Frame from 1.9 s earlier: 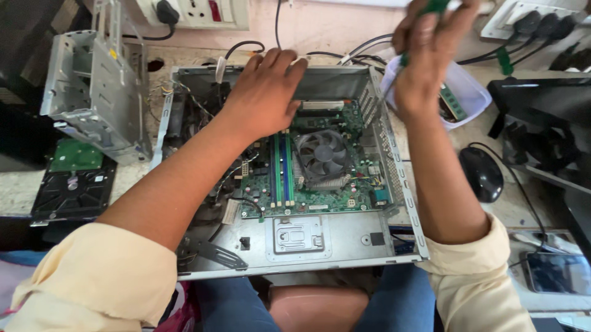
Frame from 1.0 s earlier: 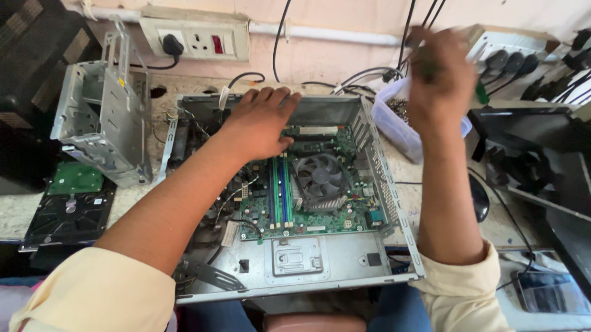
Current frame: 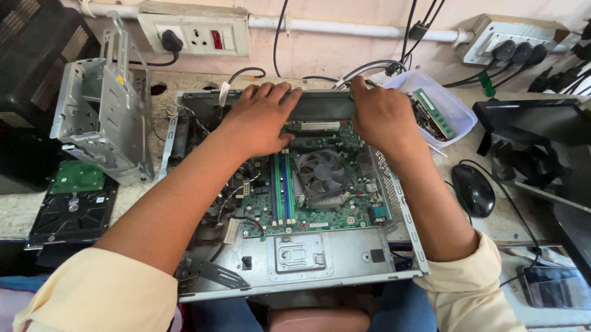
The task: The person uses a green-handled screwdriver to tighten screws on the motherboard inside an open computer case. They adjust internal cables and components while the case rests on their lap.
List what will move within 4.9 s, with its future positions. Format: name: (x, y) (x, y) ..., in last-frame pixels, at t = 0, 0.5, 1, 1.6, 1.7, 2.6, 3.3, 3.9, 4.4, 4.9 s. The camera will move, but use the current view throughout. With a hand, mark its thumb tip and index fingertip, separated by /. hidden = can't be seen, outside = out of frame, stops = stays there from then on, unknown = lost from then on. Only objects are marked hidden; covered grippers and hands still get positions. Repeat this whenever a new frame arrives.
green-handled screwdriver: (369, 86) (369, 94) (442, 61) (376, 99) (376, 98) (375, 104) (372, 101) (374, 107) (367, 108) (377, 110)
right hand: (364, 106)/(363, 87) (361, 104)/(370, 80) (442, 50)/(457, 32) (375, 74)/(389, 64) (381, 73)/(395, 62) (382, 84)/(390, 75) (358, 84)/(384, 62) (372, 80)/(378, 73) (357, 83)/(366, 69) (436, 60)/(408, 104)

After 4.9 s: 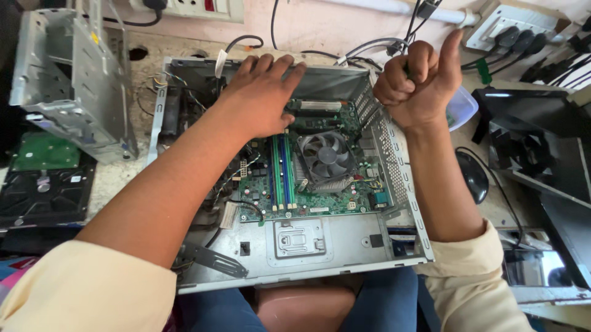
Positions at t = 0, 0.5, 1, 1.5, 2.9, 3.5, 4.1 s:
green-handled screwdriver: (390, 90) (390, 92) (385, 87) (380, 90) (396, 86) (377, 89) (367, 93)
left hand: (285, 122)/(300, 64) (286, 123)/(301, 65) (287, 123)/(301, 66) (287, 123)/(302, 64) (356, 128)/(363, 111) (359, 115)/(356, 111) (357, 115)/(352, 114)
right hand: (461, 38)/(422, 85) (446, 31)/(420, 66) (407, 44)/(396, 48) (404, 48)/(396, 51) (412, 40)/(405, 40) (384, 66)/(378, 52) (363, 57)/(359, 54)

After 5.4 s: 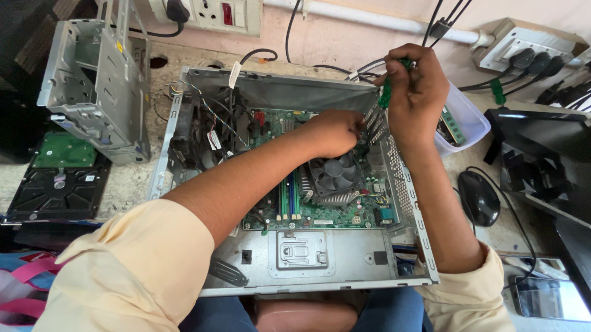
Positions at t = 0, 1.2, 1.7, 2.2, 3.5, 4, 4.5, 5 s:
green-handled screwdriver: (385, 98) (386, 102) (386, 102) (379, 115) (381, 99) (381, 100) (394, 87) (386, 97)
left hand: (356, 135)/(361, 127) (369, 136)/(374, 122) (369, 138)/(375, 119) (368, 133)/(368, 128) (355, 129)/(363, 125) (362, 132)/(369, 124) (352, 132)/(348, 127) (349, 137)/(343, 134)
right hand: (393, 61)/(396, 57) (375, 71)/(401, 60) (381, 73)/(401, 62) (399, 87)/(386, 84) (377, 76)/(389, 59) (378, 77)/(388, 61) (379, 90)/(407, 48) (403, 73)/(404, 58)

